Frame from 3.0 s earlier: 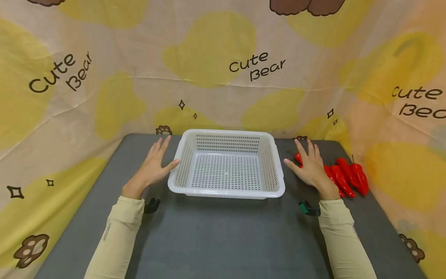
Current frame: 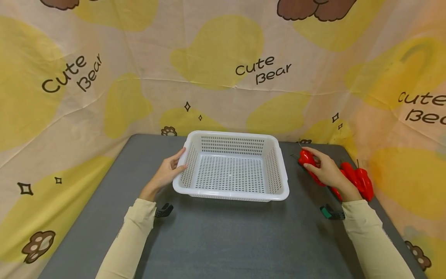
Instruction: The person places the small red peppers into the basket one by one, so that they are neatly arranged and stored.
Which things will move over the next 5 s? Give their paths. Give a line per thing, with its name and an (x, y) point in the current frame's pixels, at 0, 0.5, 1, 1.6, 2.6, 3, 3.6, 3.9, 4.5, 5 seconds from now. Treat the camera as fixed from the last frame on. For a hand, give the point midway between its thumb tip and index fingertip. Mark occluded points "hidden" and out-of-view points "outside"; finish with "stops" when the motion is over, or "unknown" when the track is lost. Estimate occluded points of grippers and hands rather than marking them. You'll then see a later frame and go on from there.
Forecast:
small red pepper: (310, 164) (300, 149) (288, 143) (271, 142) (237, 144) (224, 146) (207, 153) (203, 160) (200, 167) (198, 173)
right hand: (301, 157) (291, 142) (278, 134) (260, 131) (227, 132) (218, 135) (202, 144) (198, 152) (195, 160) (195, 166)

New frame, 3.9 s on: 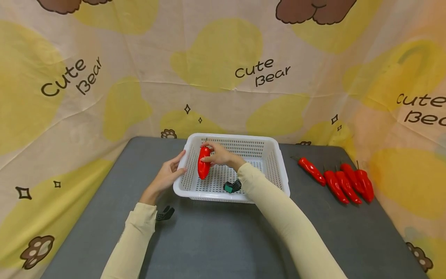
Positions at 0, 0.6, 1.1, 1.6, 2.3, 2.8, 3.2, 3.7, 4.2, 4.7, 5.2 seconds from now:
small red pepper: (203, 163) (200, 169) (198, 176) (199, 178) (203, 178) stops
right hand: (198, 154) (195, 162) (195, 168) (195, 170) (204, 157) (224, 147) (238, 142) (258, 138) (276, 139) (289, 150) (296, 160)

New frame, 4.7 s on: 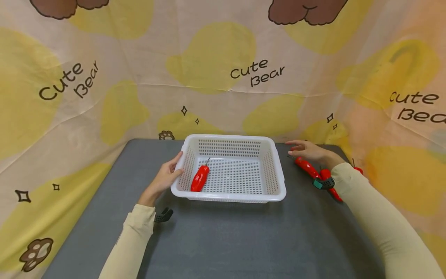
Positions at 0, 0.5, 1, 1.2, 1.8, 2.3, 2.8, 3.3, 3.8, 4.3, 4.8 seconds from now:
small red pepper: (308, 168) (308, 168) (308, 168) (306, 165) (303, 166) (301, 155) (291, 142) (263, 143) (237, 153) (226, 159) (219, 167)
right hand: (285, 150) (293, 159) (294, 163) (296, 163) (298, 160) (297, 147) (288, 135) (261, 136) (234, 145) (223, 152) (216, 161)

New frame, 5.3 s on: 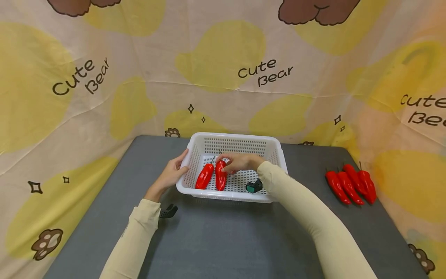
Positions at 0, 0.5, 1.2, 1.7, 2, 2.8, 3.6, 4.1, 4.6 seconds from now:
small red pepper: (221, 175) (215, 177) stops
right hand: (216, 169) (212, 169) (209, 171) (211, 167) (215, 161) (233, 149) (256, 144) (273, 145) (285, 147)

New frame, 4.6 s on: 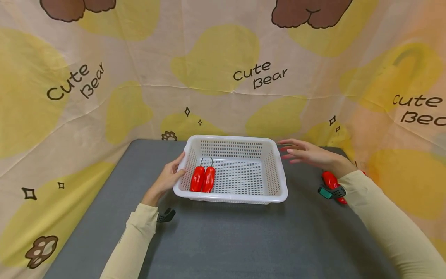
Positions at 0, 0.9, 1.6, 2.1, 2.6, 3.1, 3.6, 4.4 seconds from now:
small red pepper: (332, 185) (332, 185) (332, 185) (332, 185) (332, 189) (329, 189) (325, 191) (320, 192)
right hand: (281, 148) (312, 154) (333, 171) (333, 174) (331, 175) (330, 176) (324, 179) (316, 187)

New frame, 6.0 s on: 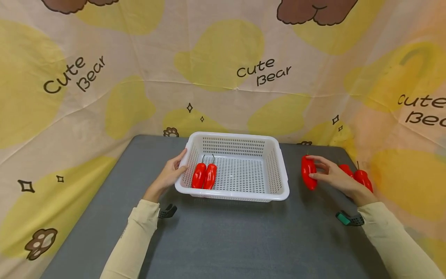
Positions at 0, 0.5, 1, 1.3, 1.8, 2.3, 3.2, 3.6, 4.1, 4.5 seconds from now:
small red pepper: (309, 173) (299, 167) (289, 164) (284, 164) (275, 161) (264, 161) (239, 164) (229, 167) (223, 174) (224, 177)
right hand: (307, 166) (297, 161) (287, 159) (281, 158) (272, 156) (261, 156) (236, 158) (225, 162) (218, 171) (218, 173)

